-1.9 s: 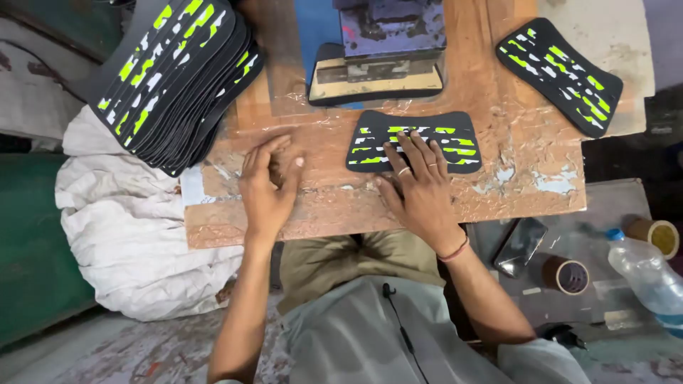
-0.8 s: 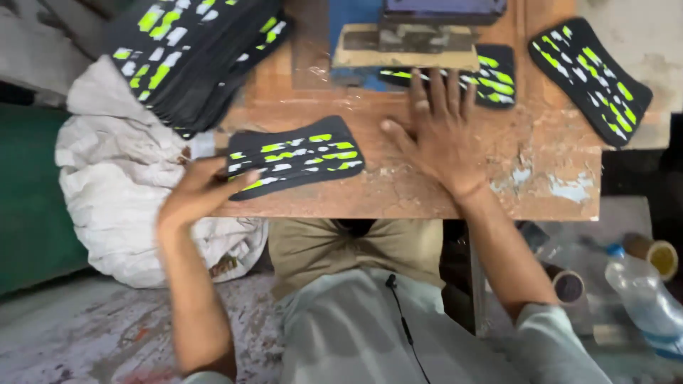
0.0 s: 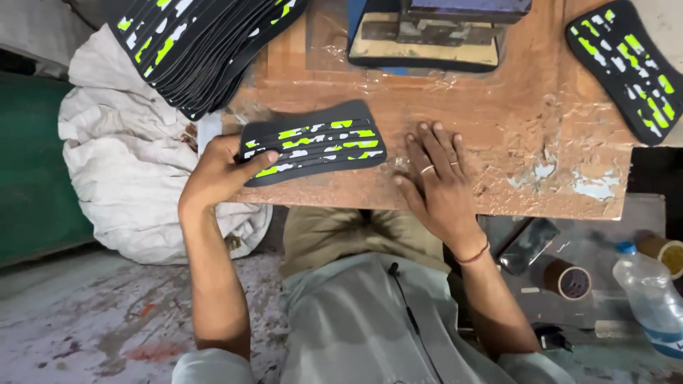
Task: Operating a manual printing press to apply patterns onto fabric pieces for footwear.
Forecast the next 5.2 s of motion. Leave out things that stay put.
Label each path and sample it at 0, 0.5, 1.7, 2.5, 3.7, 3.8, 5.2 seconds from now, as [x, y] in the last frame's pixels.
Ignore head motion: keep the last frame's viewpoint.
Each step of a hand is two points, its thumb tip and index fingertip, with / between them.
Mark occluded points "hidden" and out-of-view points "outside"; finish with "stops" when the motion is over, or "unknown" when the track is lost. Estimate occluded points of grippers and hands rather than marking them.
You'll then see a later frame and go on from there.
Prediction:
black fabric piece with green and white pattern: [312, 143] outside [180, 4] [180, 4] hidden hidden hidden
black fabric piece with green and white pattern: [423, 63] [423, 63] [426, 57] [316, 151] outside stops
black fabric piece with green and white pattern: [626, 70] [622, 52] [447, 126] [420, 53] [424, 62] [424, 62] [309, 135]
black fabric piece with green and white pattern: hidden hidden [623, 69] [623, 69] [482, 144] [455, 146] [473, 94]
left hand: [274, 158]/[274, 151] [116, 19]/[94, 7] [357, 61]/[351, 27] [277, 152]/[275, 153] [133, 72]/[49, 52] [216, 101]/[190, 73] [257, 174]/[258, 143]
right hand: [395, 180]/[409, 137] [579, 68]/[644, 37] [406, 165]/[419, 128] [352, 105]/[370, 54] [438, 178]/[461, 148] [413, 184]/[431, 150] [407, 156]/[437, 102]

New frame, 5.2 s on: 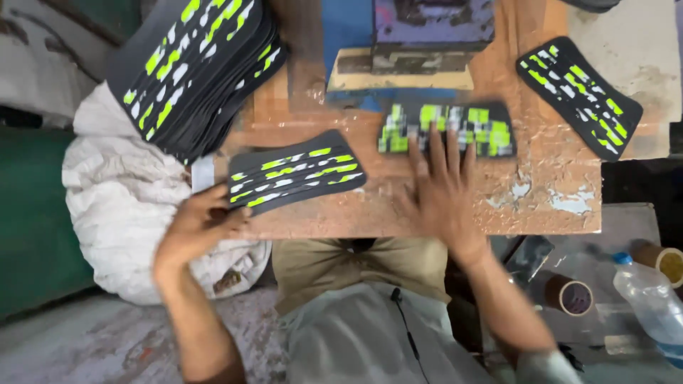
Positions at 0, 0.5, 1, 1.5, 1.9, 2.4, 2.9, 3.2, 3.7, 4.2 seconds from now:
black fabric piece with green and white pattern: [297, 174] [297, 187] [297, 181] [142, 47] [181, 61] stops
black fabric piece with green and white pattern: [446, 130] [393, 106] [392, 104] [392, 104] [392, 104] [392, 104] [385, 109] [287, 188] [296, 186] [300, 192]
black fabric piece with green and white pattern: [579, 97] [579, 97] [579, 97] [573, 100] [422, 178] [414, 161] [415, 164] [436, 103] [393, 102] [393, 102]
left hand: [248, 214]/[248, 184] [262, 199]/[265, 191] [257, 199]/[257, 189] [127, 76]/[106, 59] [279, 165]/[263, 140] [310, 130]/[282, 91] [330, 121]/[328, 104] [246, 210]/[247, 202] [260, 200]/[261, 188] [263, 200]/[260, 196]
right hand: [392, 189]/[415, 137] [327, 151]/[342, 103] [376, 208]/[382, 169] [519, 100]/[563, 73] [385, 213]/[394, 182] [379, 196]/[384, 167] [366, 227]/[382, 179] [375, 145]/[406, 94] [348, 170]/[359, 121] [381, 205]/[386, 170]

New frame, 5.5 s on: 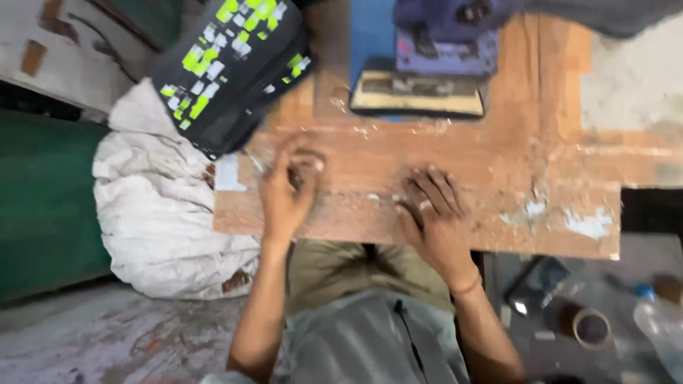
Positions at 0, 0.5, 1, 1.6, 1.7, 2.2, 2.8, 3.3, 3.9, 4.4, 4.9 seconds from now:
black fabric piece with green and white pattern: [416, 112] [419, 105] [402, 103] [339, 189] [339, 190] [341, 187] [339, 188] [333, 188] [172, 36] [224, 28] [228, 29]
black fabric piece with green and white pattern: hidden hidden hidden outside outside outside outside outside [651, 118] [431, 179] [409, 106]
bundle of black patterned fabric pieces: hidden hidden hidden outside outside outside outside outside outside [607, 169] [607, 169]
left hand: [318, 164]/[306, 140] [354, 110]/[345, 73] [348, 117]/[347, 126] [292, 194]/[293, 195] [292, 194]/[294, 196] [294, 187]/[297, 187] [299, 190]/[298, 191] [290, 192]/[293, 183] [146, 71]/[150, 69] [233, 105]/[169, 16] [244, 100]/[177, 16]
right hand: [402, 205]/[408, 183] [397, 208]/[405, 183] [401, 206]/[406, 182] outside outside outside outside outside [595, 131]/[678, 98] [390, 221]/[407, 183] [359, 144]/[381, 97]

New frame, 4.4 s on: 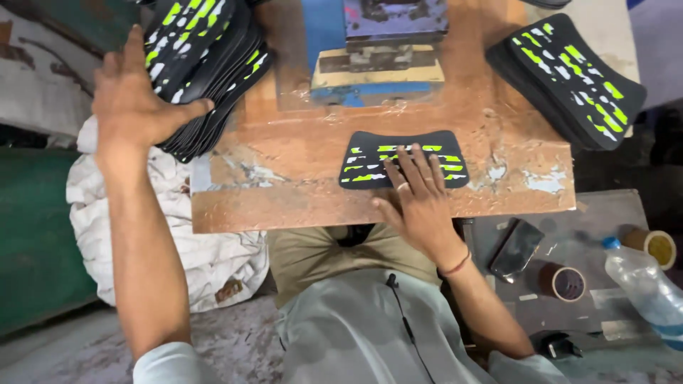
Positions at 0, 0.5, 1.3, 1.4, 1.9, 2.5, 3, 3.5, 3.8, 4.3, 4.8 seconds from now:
black fabric piece with green and white pattern: [190, 37] [196, 37] [197, 48] [199, 39] [207, 34] [179, 70] [179, 70] [179, 70] [179, 70] [179, 70] hidden
black fabric piece with green and white pattern: [403, 160] [376, 95] [370, 100] [370, 100] [370, 100] [370, 100] [370, 100] [383, 98] [328, 155] [229, 111] [174, 71]
black fabric piece with green and white pattern: [576, 78] [576, 78] [576, 78] [576, 78] [564, 56] [410, 173] [408, 172] [406, 173] [409, 180] stops
left hand: [207, 113]/[133, 31] [217, 107]/[141, 31] [219, 109]/[147, 37] [219, 108]/[146, 39] [223, 105]/[151, 29] [298, 160]/[284, 137] [306, 130]/[280, 102] [338, 101]/[331, 80] [296, 199]/[293, 161] [194, 147]/[192, 138] [166, 152]/[135, 138]
right hand: [372, 208]/[384, 170] [334, 138]/[349, 92] [362, 201]/[370, 159] [363, 200]/[370, 160] [542, 99]/[596, 70] [387, 195]/[397, 166] [384, 194]/[392, 166] [383, 195]/[391, 167] [384, 196]/[391, 168] [382, 197]/[388, 171] [381, 199]/[388, 173]

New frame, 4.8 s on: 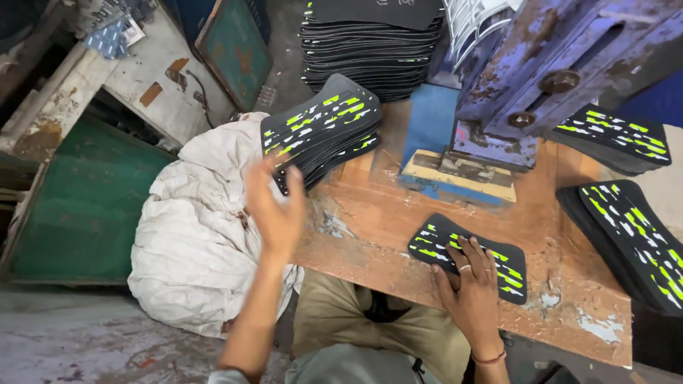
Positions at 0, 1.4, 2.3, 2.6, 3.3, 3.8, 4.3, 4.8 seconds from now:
left hand: [295, 172]/[282, 155] [386, 359]/[385, 360] [404, 363]/[381, 362] [406, 367]/[370, 360] [411, 372]/[402, 352] [412, 370]/[403, 351] [413, 373]/[407, 355] [415, 304]/[415, 299]

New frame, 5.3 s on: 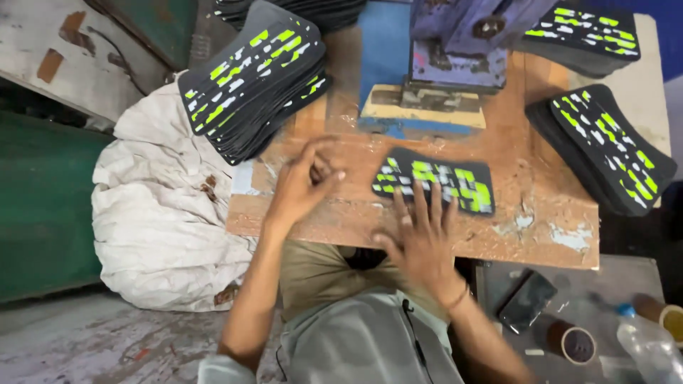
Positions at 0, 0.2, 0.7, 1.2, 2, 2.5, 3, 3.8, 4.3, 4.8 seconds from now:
black fabric piece with green and white pattern: [433, 181] [420, 140] [422, 132] [421, 132] [421, 132] [421, 132] [421, 132] [327, 188] [325, 183] [281, 103]
black fabric piece with green and white pattern: [611, 145] [611, 145] [611, 145] [611, 145] [589, 128] [442, 191] [441, 187] [423, 130] [422, 125] [422, 125]
left hand: [341, 175]/[333, 140] [352, 144]/[354, 105] [354, 138]/[360, 114] [333, 162]/[326, 136] [328, 184]/[321, 169] [330, 186]/[325, 170] [355, 144]/[335, 112] [295, 198]/[294, 197] [292, 197]/[291, 192] [246, 141]/[241, 139]
right hand: [378, 235]/[400, 190] [373, 181]/[388, 135] [369, 173]/[387, 132] [385, 210]/[396, 169] [558, 152]/[576, 128] [409, 220]/[422, 192] [408, 214]/[419, 186] [383, 163]/[401, 124] [385, 203]/[400, 163] [409, 218]/[419, 185]

